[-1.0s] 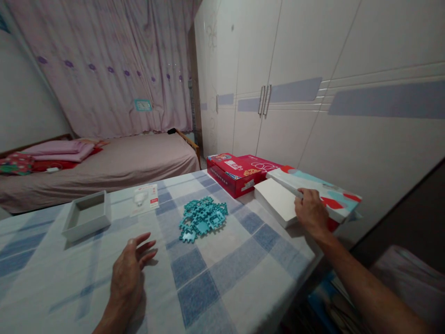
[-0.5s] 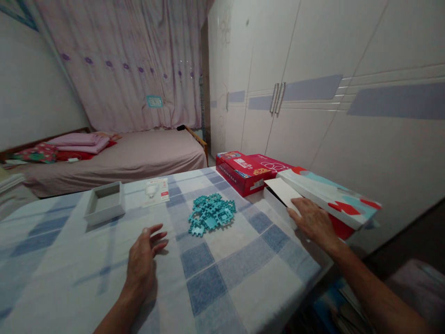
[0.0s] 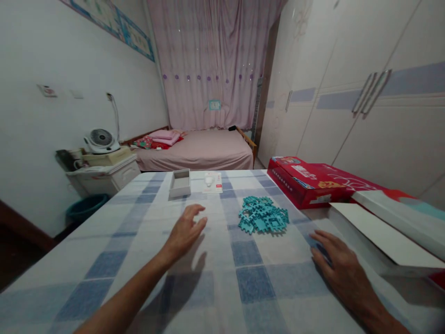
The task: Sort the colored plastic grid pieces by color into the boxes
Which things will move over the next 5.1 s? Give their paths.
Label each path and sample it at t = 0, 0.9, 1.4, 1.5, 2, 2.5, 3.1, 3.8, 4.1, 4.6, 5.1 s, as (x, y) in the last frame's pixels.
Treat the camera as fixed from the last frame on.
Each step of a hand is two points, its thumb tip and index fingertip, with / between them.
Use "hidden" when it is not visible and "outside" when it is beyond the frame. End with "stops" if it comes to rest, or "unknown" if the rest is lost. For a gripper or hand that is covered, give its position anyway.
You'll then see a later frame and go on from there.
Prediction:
small white open box: (181, 184) (226, 243) (236, 258) (236, 259) (236, 259) (237, 258) (238, 256) (237, 256) (237, 256) (238, 261) (234, 259)
bunch of teal plastic grid pieces: (262, 215) (262, 215) (262, 215) (256, 215) (257, 214) (260, 214) (254, 220) (260, 216) (265, 208) (230, 247) (229, 259)
left hand: (205, 214)/(206, 208) (218, 273)/(218, 278) (221, 220)/(215, 208) (219, 223)/(218, 211) (218, 223)/(224, 219) (220, 220)/(226, 219) (225, 217)/(228, 218) (220, 224)/(227, 217) stops
right hand: (316, 247)/(312, 234) (312, 249)/(305, 237) (254, 206)/(263, 192) (251, 207)/(261, 193) (260, 205)/(260, 199) (260, 200)/(260, 196) (252, 224)/(250, 206) (263, 215)/(263, 203) (263, 210)/(262, 198) (233, 246)/(224, 225) (227, 268)/(219, 253)

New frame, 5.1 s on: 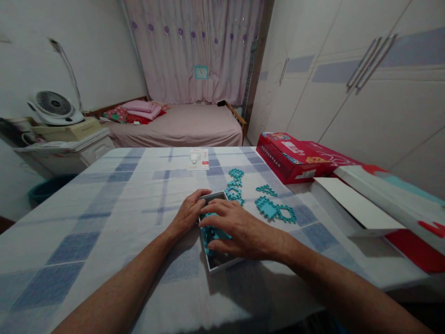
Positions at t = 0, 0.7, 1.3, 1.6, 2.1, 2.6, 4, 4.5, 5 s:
left hand: (207, 200)/(213, 193) (209, 200)/(213, 195) (209, 199)/(213, 195) (209, 200)/(214, 194) (208, 198)/(214, 194) (208, 198)/(214, 194) (209, 198)/(214, 194) (205, 190)/(215, 196) (208, 192)/(215, 196)
right hand: (212, 244)/(203, 229) (285, 219)/(283, 206) (264, 212)/(263, 197) (258, 214)/(257, 194) (217, 252)/(210, 226) (218, 240)/(219, 238) (266, 189)/(262, 183) (220, 198)/(222, 190) (233, 207)/(233, 196)

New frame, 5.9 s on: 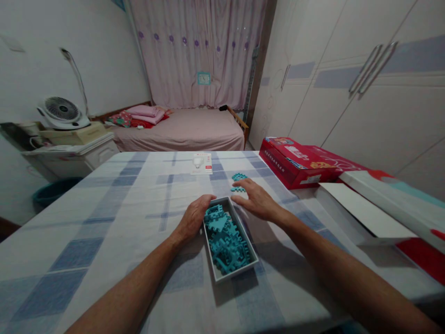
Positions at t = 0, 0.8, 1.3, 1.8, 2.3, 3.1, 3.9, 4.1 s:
left hand: (211, 196)/(219, 201) (211, 196)/(220, 202) (212, 197)/(220, 202) (211, 197)/(220, 204) (211, 198)/(219, 205) (210, 197)/(216, 201) (214, 171)/(200, 164) (210, 171)/(200, 163)
right hand: (231, 197)/(231, 187) (244, 191)/(244, 188) (246, 185)/(243, 181) (239, 194)/(237, 186) (226, 262)/(219, 232) (239, 248)/(232, 241) (248, 217)/(242, 216) (248, 217)/(242, 216)

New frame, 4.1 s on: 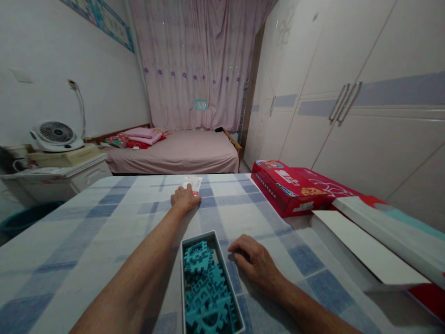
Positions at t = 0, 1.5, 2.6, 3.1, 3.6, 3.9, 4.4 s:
small white open box: (209, 287) (209, 287) (199, 296) (220, 299) (307, 268) (307, 269) (309, 263)
white card with light bulb picture: (193, 186) (198, 178) (218, 281) (219, 289) (311, 254) (310, 256) (307, 242)
bunch of teal plastic grid pieces: (207, 289) (207, 289) (190, 268) hidden hidden hidden hidden
left hand: (199, 197)/(190, 189) (192, 191)/(190, 188) (178, 322)/(176, 272) (211, 304)/(194, 266) unknown
right hand: (237, 256)/(231, 255) (237, 257)/(231, 256) (221, 253)/(219, 242) (230, 269)/(219, 259) (317, 246)/(304, 240) (308, 245)/(313, 221) (303, 262)/(299, 230)

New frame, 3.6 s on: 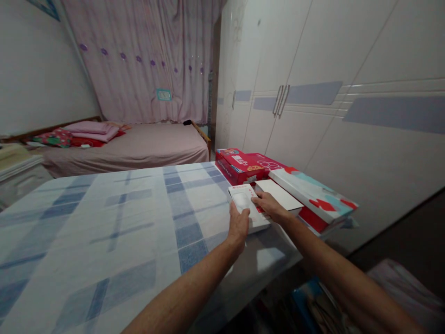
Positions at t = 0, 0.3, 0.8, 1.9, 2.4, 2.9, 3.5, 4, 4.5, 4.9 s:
small white open box: (249, 217) (249, 217) (250, 214) (256, 208) stops
white card with light bulb picture: (248, 206) (248, 207) (247, 200) (259, 201) stops
right hand: (251, 200)/(246, 199) (246, 201)/(252, 186) (244, 213)/(244, 195) (265, 197)/(263, 189) (290, 207)/(292, 197) (286, 209)/(284, 203) (276, 211)/(277, 201) (280, 212)/(280, 202) (277, 208)/(277, 199) (277, 208)/(278, 199)

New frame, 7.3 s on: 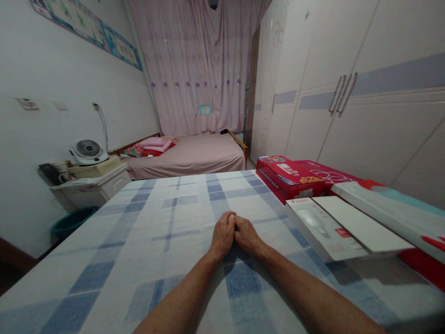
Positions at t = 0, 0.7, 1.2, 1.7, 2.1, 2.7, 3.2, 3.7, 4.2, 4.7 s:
small white open box: (320, 236) (320, 236) (323, 235) (318, 233) (307, 236) (258, 252) (259, 241) (252, 226) (216, 213) (144, 220)
white card with light bulb picture: (324, 227) (324, 227) (325, 226) (320, 223) (309, 225) (260, 223) (263, 202) (266, 210) stops
bunch of teal plastic grid pieces: hidden hidden hidden hidden hidden (261, 251) (258, 242) (251, 222) (212, 211) (133, 227)
left hand: (233, 215)/(239, 215) (234, 216)/(241, 221) (235, 217)/(241, 222) (236, 219)/(242, 224) (239, 221)/(243, 223) (232, 213)/(228, 205) (231, 219)/(229, 206) (223, 216)/(223, 206) (192, 222)/(199, 214) (95, 227)/(121, 215)
right hand: (234, 229)/(228, 228) (313, 235)/(323, 214) (331, 255)/(367, 244) (321, 246)/(354, 233) (311, 250)/(340, 235) (275, 239)/(281, 219) (278, 222)/(266, 217) (282, 233)/(279, 212) (213, 224)/(237, 187) (141, 223)/(149, 180)

